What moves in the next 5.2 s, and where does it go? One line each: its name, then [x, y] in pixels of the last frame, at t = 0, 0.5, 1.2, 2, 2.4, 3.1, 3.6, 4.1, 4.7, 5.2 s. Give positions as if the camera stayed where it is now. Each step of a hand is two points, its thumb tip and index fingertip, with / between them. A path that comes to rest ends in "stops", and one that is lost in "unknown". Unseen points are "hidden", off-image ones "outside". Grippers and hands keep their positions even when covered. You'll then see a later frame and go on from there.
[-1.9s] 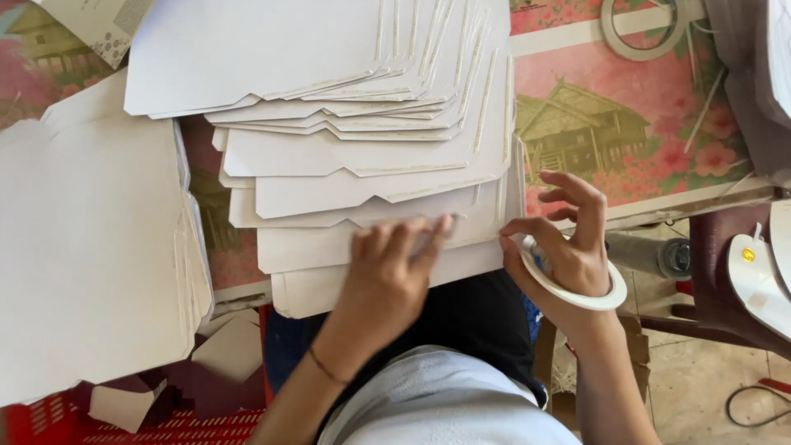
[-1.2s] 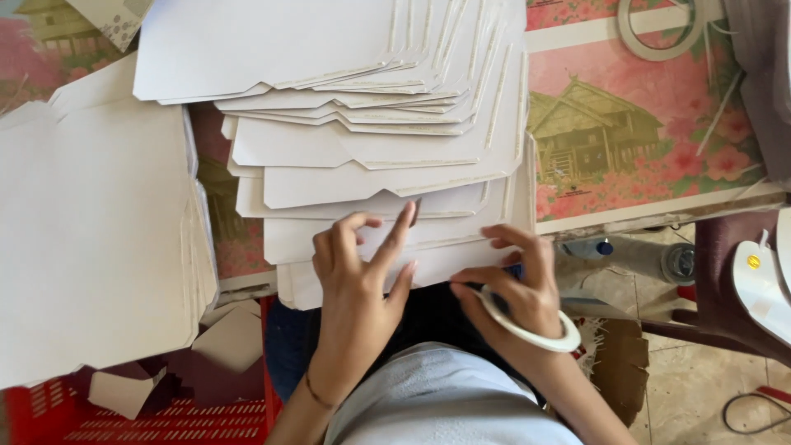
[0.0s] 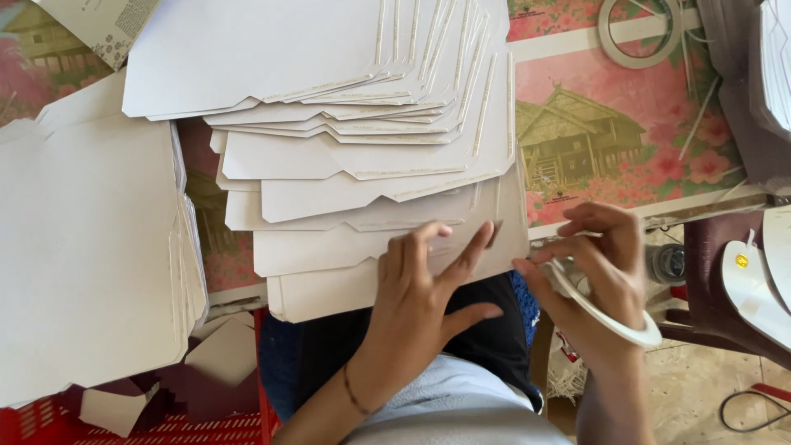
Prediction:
white tape roll: [603, 303] [574, 278] [550, 306] [491, 324] [595, 310] [598, 301] [560, 292] [510, 326] [493, 322] [573, 307]
small dark cutter blade: [493, 234] [458, 233] [465, 237] [390, 229] [398, 227] [426, 208] [476, 235] [397, 222] [386, 225] [420, 210]
white die-cut card sheet: [328, 293] [321, 242] [310, 242] [310, 242] [310, 242] [307, 232] [354, 211] stops
white die-cut card sheet: hidden [302, 291] [302, 291] [302, 291] [302, 291] [306, 279] [306, 244] stops
left hand: [502, 306]/[489, 228] [424, 262]/[453, 230] [444, 262]/[459, 237] [399, 286]/[383, 225] [411, 290]/[392, 224] [374, 234]/[418, 204] [459, 270]/[472, 240] [389, 278]/[390, 216] [393, 287]/[379, 221] [428, 281]/[412, 207]
right hand: [518, 264]/[539, 257] [506, 239]/[503, 239] [498, 249]/[501, 248] [421, 291]/[423, 290] [520, 264]/[532, 263] [512, 251]/[529, 247] [494, 241]/[495, 245] [434, 292]/[433, 287] [422, 294]/[423, 270] [502, 265]/[516, 266]

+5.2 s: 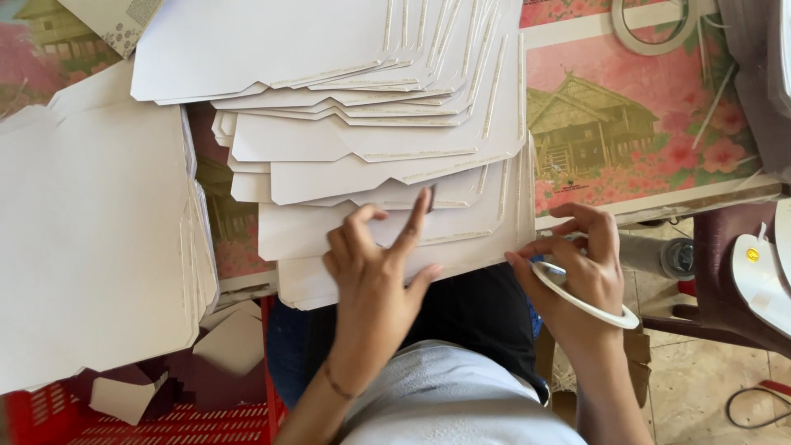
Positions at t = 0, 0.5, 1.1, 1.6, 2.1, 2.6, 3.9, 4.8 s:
white tape roll: [585, 294] [587, 273] [578, 262] [577, 277] [564, 308] [501, 307] [578, 272] [495, 318]
small dark cutter blade: [430, 198] [441, 189] [442, 229] [486, 224] [476, 225] [403, 210] [456, 221] [395, 218]
white die-cut card sheet: [319, 230] [310, 215] [317, 208] [317, 208] [317, 208] [317, 208] hidden hidden
white die-cut card sheet: [315, 279] [314, 256] [324, 238] stops
white die-cut card sheet: hidden hidden [319, 282] [319, 282] [319, 282] [319, 282] [323, 243] [299, 245]
left hand: [437, 270]/[423, 194] [386, 207]/[435, 180] [413, 256]/[440, 222] [448, 259]/[481, 223] [434, 248]/[475, 221] [415, 269]/[399, 206] [420, 254]/[452, 217] [396, 274]/[389, 215]
right hand: [512, 253]/[526, 254] [510, 231]/[525, 226] [512, 229]/[518, 225] [514, 229]/[517, 227] [497, 266]/[505, 251] [433, 271]/[439, 269] [508, 236]/[511, 231] [427, 278]/[431, 279]

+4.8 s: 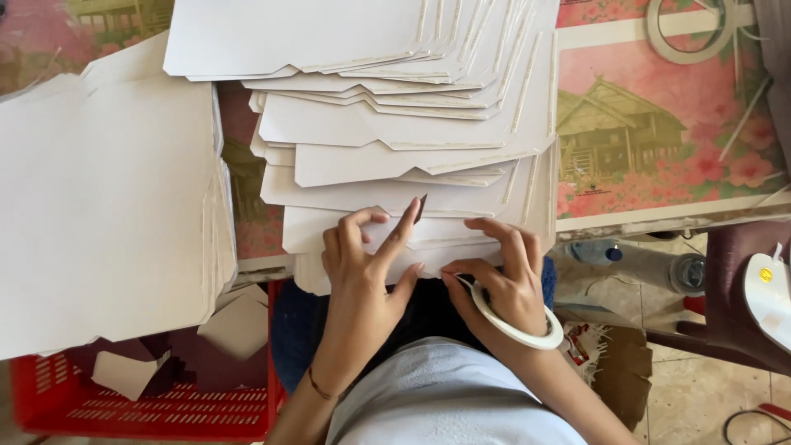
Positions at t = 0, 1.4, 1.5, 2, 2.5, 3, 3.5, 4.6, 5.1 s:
white tape roll: [515, 314] [603, 264] [604, 266] [593, 309] [523, 316] [535, 316] [560, 312] [603, 275] [588, 298]
small dark cutter blade: [420, 208] [454, 172] [479, 213] [512, 216] [426, 209] [424, 201] [431, 205] [456, 189] [519, 219]
white die-cut card sheet: [324, 229] [329, 189] [332, 192] [332, 192] [332, 192] [332, 192] [332, 192] hidden hidden
white die-cut card sheet: [316, 272] [330, 215] [345, 214] [337, 217] [337, 217] [337, 217] [337, 217] hidden hidden
white die-cut card sheet: hidden [323, 264] [323, 264] [323, 264] [323, 264] [323, 264] [323, 264] [344, 213] [363, 200]
left hand: [416, 264]/[416, 204] [406, 199]/[447, 167] [476, 257]/[476, 208] [493, 242]/[511, 210] [423, 274]/[423, 203] [426, 263]/[421, 198] [439, 269]/[431, 201] [406, 211]/[450, 179] [498, 247]/[515, 226]
right hand: [449, 270]/[452, 271] [532, 222]/[539, 217] [533, 224]/[535, 218] [534, 249]/[541, 249] [452, 270]/[457, 270] [459, 278]/[460, 274] [488, 268]/[481, 248] [532, 233]/[537, 231] [524, 248]/[531, 247]

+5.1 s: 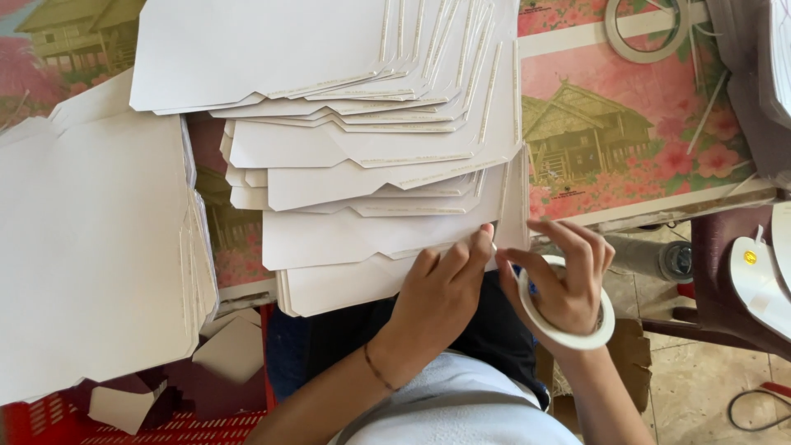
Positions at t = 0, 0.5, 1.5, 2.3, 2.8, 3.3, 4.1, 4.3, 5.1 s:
white tape roll: [566, 302] [501, 320] [503, 316] [597, 295] [620, 297] [585, 277] [502, 317] [505, 317] [619, 302]
small dark cutter blade: [493, 229] [397, 218] [392, 219] [414, 213] [426, 211] [473, 233] [405, 222] [409, 218] [502, 236]
white die-cut card sheet: [336, 288] [336, 288] [336, 288] [336, 288] [336, 288] [332, 251] [313, 220] stops
left hand: [474, 258]/[490, 235] [404, 271]/[391, 214] [398, 278]/[388, 217] [422, 279]/[411, 209] [387, 240]/[421, 204] [446, 267]/[468, 230] [406, 281]/[403, 214] [417, 289]/[406, 212] [496, 287]/[500, 228]
right hand: [501, 256]/[507, 254] [429, 290]/[423, 286] [430, 284]/[425, 283] [524, 253]/[535, 255] [535, 241]/[556, 240] [517, 238]/[518, 235] [427, 286]/[432, 283] [432, 287]/[433, 282] [534, 253]/[550, 249]

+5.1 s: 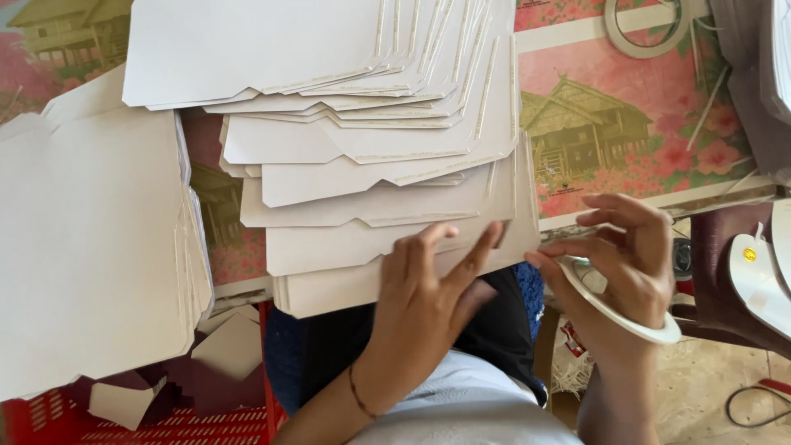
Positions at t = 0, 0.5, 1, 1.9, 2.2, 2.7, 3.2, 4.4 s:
white tape roll: [617, 300] [573, 272] [569, 319] [578, 300] [587, 289] [580, 277] [567, 290] [570, 304]
small dark cutter blade: [501, 234] [450, 235] [491, 233] [396, 215] [445, 203] [423, 181] [484, 233] [398, 218]
white die-cut card sheet: [331, 290] [320, 253] [309, 255] [309, 255] [309, 255] [297, 224] [305, 217] [305, 217]
white die-cut card sheet: hidden [326, 290] [326, 290] [326, 290] [326, 290] [301, 264] [305, 253] [305, 253]
left hand: [494, 285]/[498, 226] [423, 263]/[446, 231] [473, 257]/[487, 227] [414, 281]/[391, 212] [445, 270]/[436, 198] [368, 213]/[412, 181] [457, 271]/[481, 234] [412, 279]/[394, 217]
right hand: [532, 251]/[548, 246] [504, 241]/[504, 239] [505, 269]/[512, 268] [500, 271]/[512, 257] [518, 252]/[532, 254] [504, 238]/[520, 235] [505, 242]/[506, 237] [493, 270]/[505, 256]

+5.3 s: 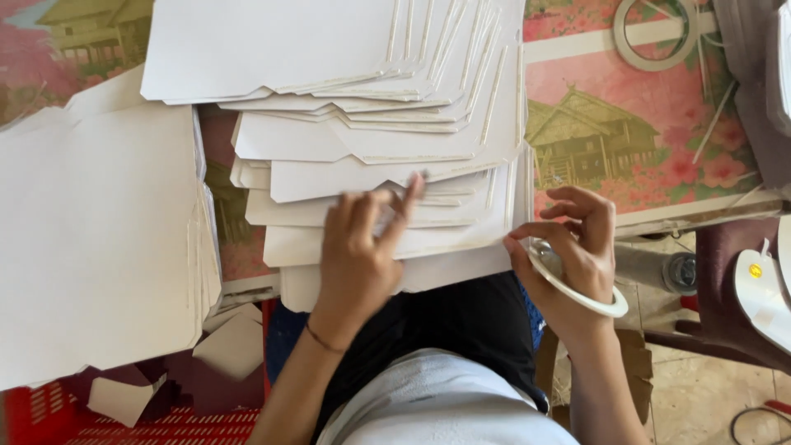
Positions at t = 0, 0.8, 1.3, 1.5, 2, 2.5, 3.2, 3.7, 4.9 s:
white tape roll: [576, 281] [542, 322] [498, 331] [504, 331] [602, 303] [625, 303] [575, 297] [509, 330] [603, 307]
small dark cutter blade: [423, 183] [413, 213] [395, 221] [402, 216] [418, 209] [444, 204] [498, 229] [404, 217] [437, 212]
left hand: [364, 226]/[414, 179] [402, 260]/[405, 212] [406, 283]/[388, 218] [421, 280]/[397, 214] [427, 282]/[414, 206] [401, 235]/[437, 200] [475, 258]/[499, 231] [398, 277]/[400, 211] [391, 241]/[430, 209]
right hand: [511, 238]/[516, 234] [480, 277]/[479, 269] [431, 283]/[431, 284] [435, 298]/[429, 283] [525, 261]/[542, 262] [544, 248]/[564, 247] [508, 253]/[514, 252] [438, 294]/[440, 286] [529, 254]/[543, 254]

